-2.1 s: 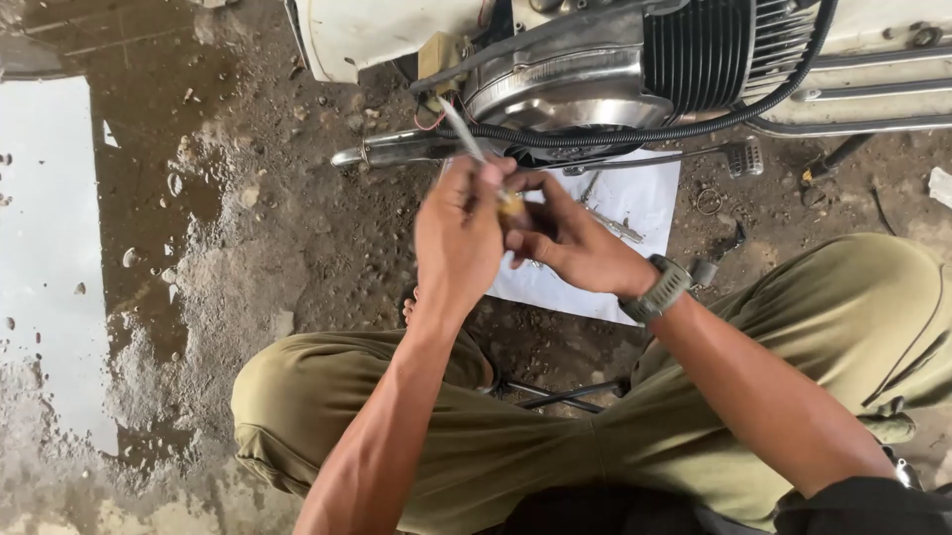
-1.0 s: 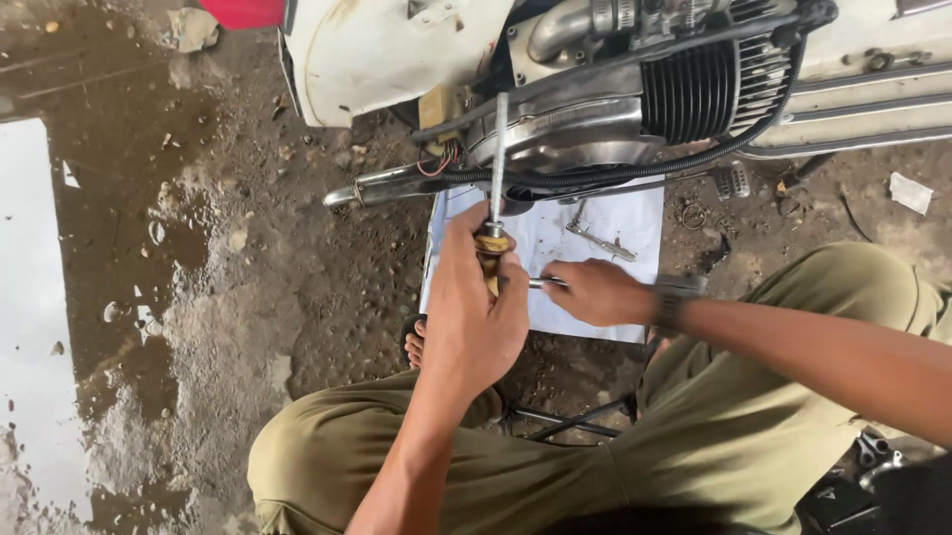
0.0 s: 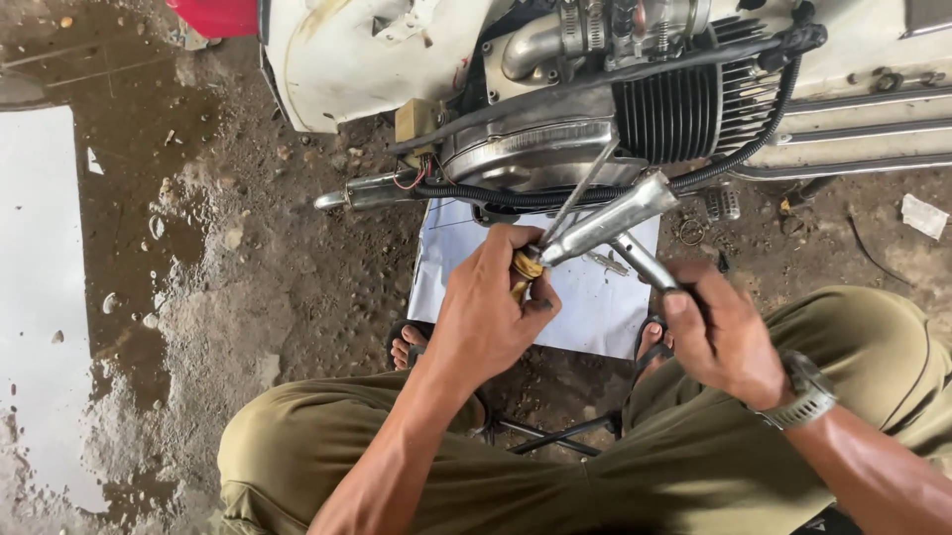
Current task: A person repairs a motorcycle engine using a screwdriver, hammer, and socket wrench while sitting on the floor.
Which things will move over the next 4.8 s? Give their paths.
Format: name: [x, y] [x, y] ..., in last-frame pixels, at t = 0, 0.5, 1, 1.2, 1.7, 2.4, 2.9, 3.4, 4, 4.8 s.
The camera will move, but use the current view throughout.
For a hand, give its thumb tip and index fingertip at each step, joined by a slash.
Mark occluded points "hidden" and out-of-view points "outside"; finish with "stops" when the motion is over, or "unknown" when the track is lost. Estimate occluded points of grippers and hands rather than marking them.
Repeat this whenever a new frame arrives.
yellow-handled screwdriver: [550, 233] [548, 229] [588, 289] [616, 306] [637, 286] [604, 306] [600, 328] [604, 342] [463, 317] [485, 270]
chrome T-shaped socket wrench: [628, 244] [639, 255] [777, 218] [779, 216] [842, 205] [704, 274] [666, 291] [620, 303] [589, 271] [555, 289]
left hand: [547, 286]/[533, 247] [539, 282]/[523, 249] [583, 314]/[565, 302] [607, 331]/[591, 320] [608, 332]/[588, 316] [591, 329]/[573, 315] [581, 349]/[580, 323] [582, 346]/[587, 325] [455, 341]/[448, 334] [484, 295]/[477, 296]
right hand: [680, 300]/[664, 288] [680, 304]/[668, 277] [706, 268]/[706, 267] [662, 273]/[696, 275] [710, 248]/[750, 254] [657, 306]/[690, 311] [639, 326]/[641, 306] [618, 341]/[635, 338] [599, 304]/[622, 311] [483, 383]/[484, 333]

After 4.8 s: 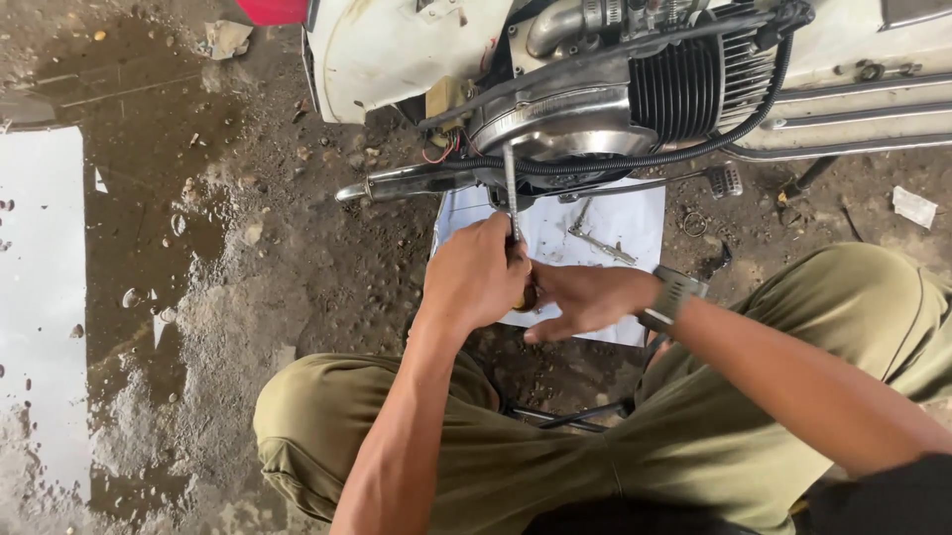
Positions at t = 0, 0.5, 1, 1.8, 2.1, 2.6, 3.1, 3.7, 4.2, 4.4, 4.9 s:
yellow-handled screwdriver: [515, 230] [589, 247] [637, 255] [640, 248] [621, 230] [622, 223] [621, 223] [623, 220] [617, 217] stops
left hand: [515, 252]/[506, 257] [564, 192]/[553, 244] [548, 154]/[552, 176] [548, 149]/[560, 158] [594, 204]/[585, 211] [617, 196]/[616, 198] [614, 196]/[615, 199] [619, 193]/[624, 200] [619, 193]/[627, 197] [621, 190]/[630, 194] [620, 194]/[609, 200]
right hand: [514, 335]/[510, 298] [606, 266]/[587, 251] [646, 271]/[629, 271] [649, 260]/[632, 263] [632, 237]/[620, 241] [645, 232]/[623, 234] [640, 234]/[620, 235] [638, 229]/[621, 244] [623, 225]/[608, 237] [618, 220]/[610, 236] [626, 233]/[617, 234]

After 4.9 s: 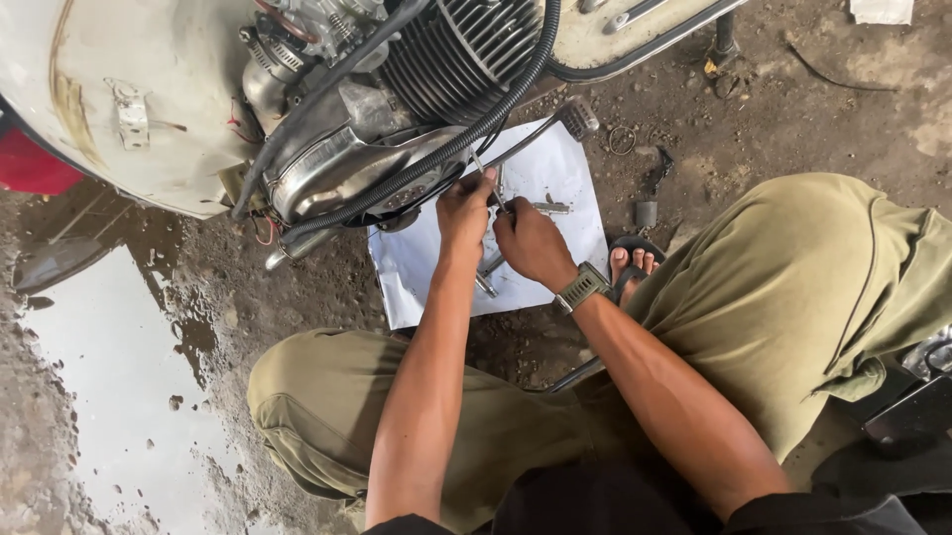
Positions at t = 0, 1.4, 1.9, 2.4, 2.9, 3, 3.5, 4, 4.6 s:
right hand: [503, 217]/[506, 214] [504, 223]/[513, 217] [503, 228]/[517, 219] [500, 224]/[518, 212] [498, 230]/[513, 219] [498, 230]/[512, 219] [507, 219]/[509, 223] [506, 211]/[511, 217] [514, 200]/[512, 218]

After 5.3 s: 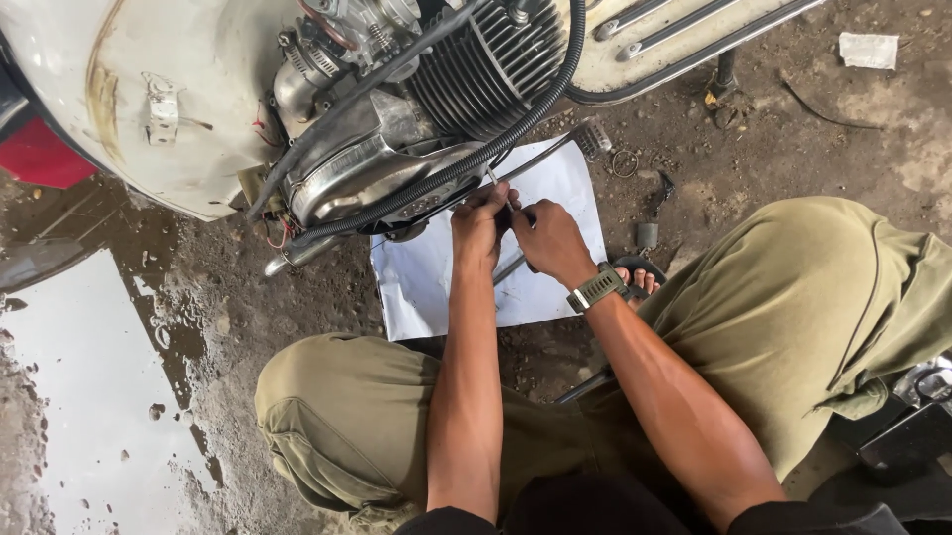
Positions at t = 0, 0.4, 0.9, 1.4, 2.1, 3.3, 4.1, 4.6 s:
yellow-handled screwdriver: [510, 210] [513, 209] [520, 223] [524, 220] [529, 220] [513, 226] stops
right hand: [520, 215]/[521, 231] [520, 212]/[522, 235] [545, 166]/[554, 112] [434, 176]/[454, 71] [558, 208]/[566, 211] [517, 222]/[522, 222] stops

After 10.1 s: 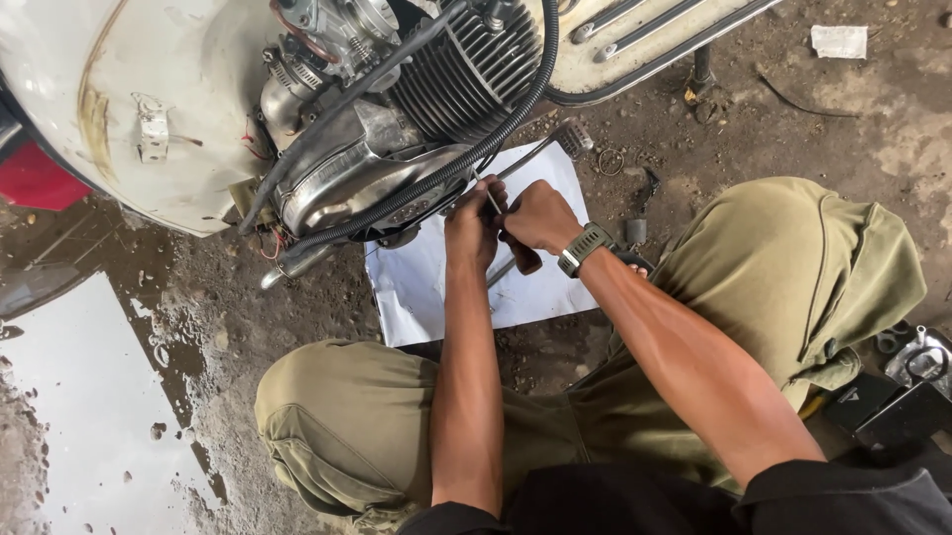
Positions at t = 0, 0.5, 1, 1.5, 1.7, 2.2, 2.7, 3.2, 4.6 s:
left hand: [485, 183]/[494, 182] [486, 187]/[494, 181] [492, 187]/[496, 183] [482, 190]/[492, 179] [484, 194]/[493, 181] [487, 220]/[456, 185] [485, 218]/[465, 185] [485, 215]/[470, 186] [491, 193]/[494, 201]
right hand: [516, 221]/[517, 231] [512, 229]/[514, 238] [510, 228]/[519, 238] [519, 245]/[523, 245] [516, 253]/[523, 266] [521, 256]/[531, 257] [520, 250]/[528, 264] [521, 249]/[528, 252] [511, 261]/[528, 256]

